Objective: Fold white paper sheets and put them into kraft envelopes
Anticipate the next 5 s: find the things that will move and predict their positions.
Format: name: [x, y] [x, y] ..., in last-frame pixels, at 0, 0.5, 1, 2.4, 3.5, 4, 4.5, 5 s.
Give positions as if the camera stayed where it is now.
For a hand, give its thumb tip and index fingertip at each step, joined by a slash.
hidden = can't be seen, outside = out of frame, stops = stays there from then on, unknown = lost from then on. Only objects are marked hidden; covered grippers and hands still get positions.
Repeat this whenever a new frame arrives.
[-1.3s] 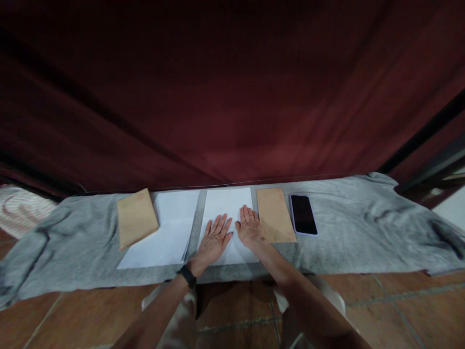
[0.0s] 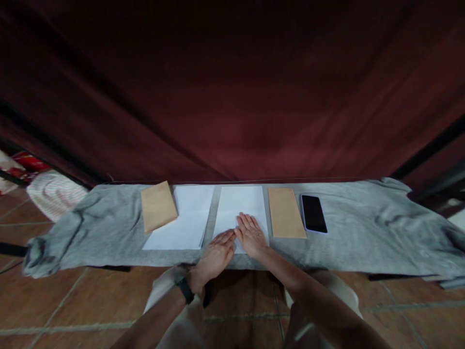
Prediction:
white paper sheet: [241, 216] [241, 216] [241, 216] [241, 216] [240, 209] [241, 209] [244, 210] [244, 207]
left hand: [231, 247]/[238, 235] [242, 225]/[242, 212] [237, 223]/[232, 209] [227, 218]/[233, 210] [218, 227]/[226, 216] [219, 222]/[209, 231] [220, 220]/[215, 227] [225, 215]/[225, 211]
right hand: [236, 230]/[237, 219] [243, 228]/[242, 215] [250, 230]/[252, 216] [263, 249]/[250, 238] [263, 226]/[258, 224] [260, 226]/[262, 232] [263, 225]/[262, 226] [266, 218]/[265, 216]

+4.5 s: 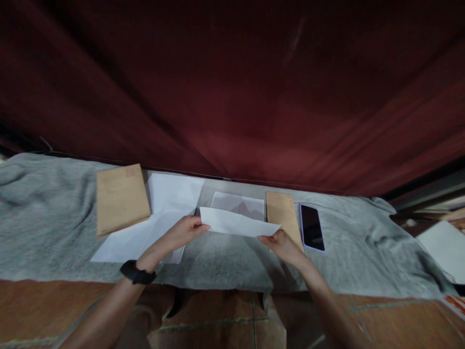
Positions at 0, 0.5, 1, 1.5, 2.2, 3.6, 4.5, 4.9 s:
left hand: [210, 228]/[202, 235] [215, 220]/[214, 214] [213, 216]/[212, 201] [214, 216]/[215, 203] [214, 217]/[213, 201] [214, 217]/[215, 207] [234, 224]/[236, 209] [233, 224]/[235, 211]
right hand: [260, 237]/[258, 237] [262, 228]/[261, 224] [261, 229]/[266, 211] [259, 227]/[260, 216] [237, 225]/[236, 212] [233, 226]/[234, 211] [240, 225]/[238, 210] [244, 225]/[243, 211]

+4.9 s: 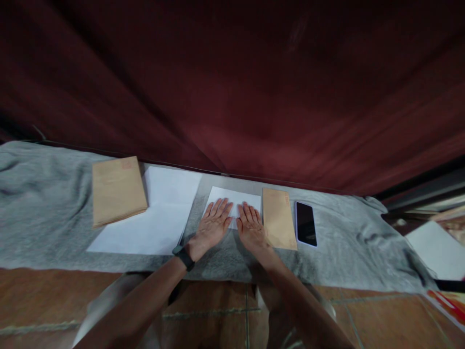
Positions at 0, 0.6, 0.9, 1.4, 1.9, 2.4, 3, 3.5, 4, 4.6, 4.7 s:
left hand: [229, 219]/[231, 206] [227, 219]/[230, 207] [227, 219]/[230, 206] [226, 219]/[230, 206] [226, 220]/[230, 207] [228, 219]/[232, 204] [222, 211]/[221, 196] [232, 213]/[236, 200] [223, 209]/[218, 195] [213, 205]/[207, 195] [212, 206]/[206, 194]
right hand: [240, 220]/[239, 207] [241, 219]/[239, 206] [239, 219]/[236, 205] [235, 218]/[233, 205] [235, 215]/[233, 203] [238, 215]/[237, 202] [241, 215]/[245, 202] [239, 215]/[237, 202] [240, 217]/[248, 204] [226, 227]/[233, 209] [224, 229]/[233, 209]

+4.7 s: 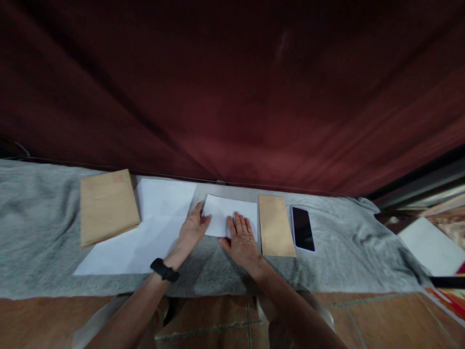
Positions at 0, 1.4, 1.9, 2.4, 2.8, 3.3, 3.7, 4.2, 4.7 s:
white paper sheet: [230, 216] [225, 224] stops
left hand: [208, 217]/[202, 204] [203, 222]/[203, 204] [201, 223]/[202, 205] [200, 223]/[200, 205] [200, 222]/[201, 206] [227, 232]/[231, 216] [227, 232]/[230, 217] [223, 232]/[228, 218] [222, 229]/[223, 214]
right hand: [221, 239]/[229, 218] [228, 245]/[211, 252] [226, 230]/[223, 217] [224, 233]/[224, 218] [225, 232]/[225, 217] [231, 231]/[228, 217] [236, 228]/[232, 215] [230, 228]/[229, 215] [234, 229]/[235, 215]

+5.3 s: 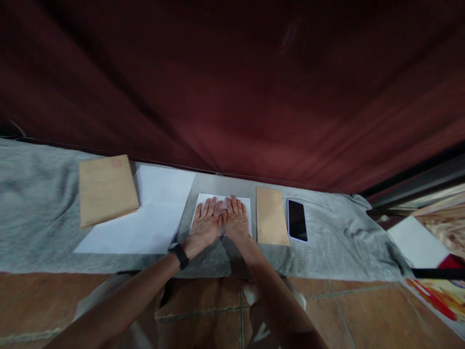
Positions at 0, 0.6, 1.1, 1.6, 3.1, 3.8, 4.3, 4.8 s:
right hand: [226, 211]/[227, 200] [226, 213]/[228, 201] [229, 214]/[230, 203] [235, 218]/[233, 205] [228, 216]/[228, 203] [234, 216]/[235, 203] [231, 217]/[229, 204] [230, 215]/[230, 202]

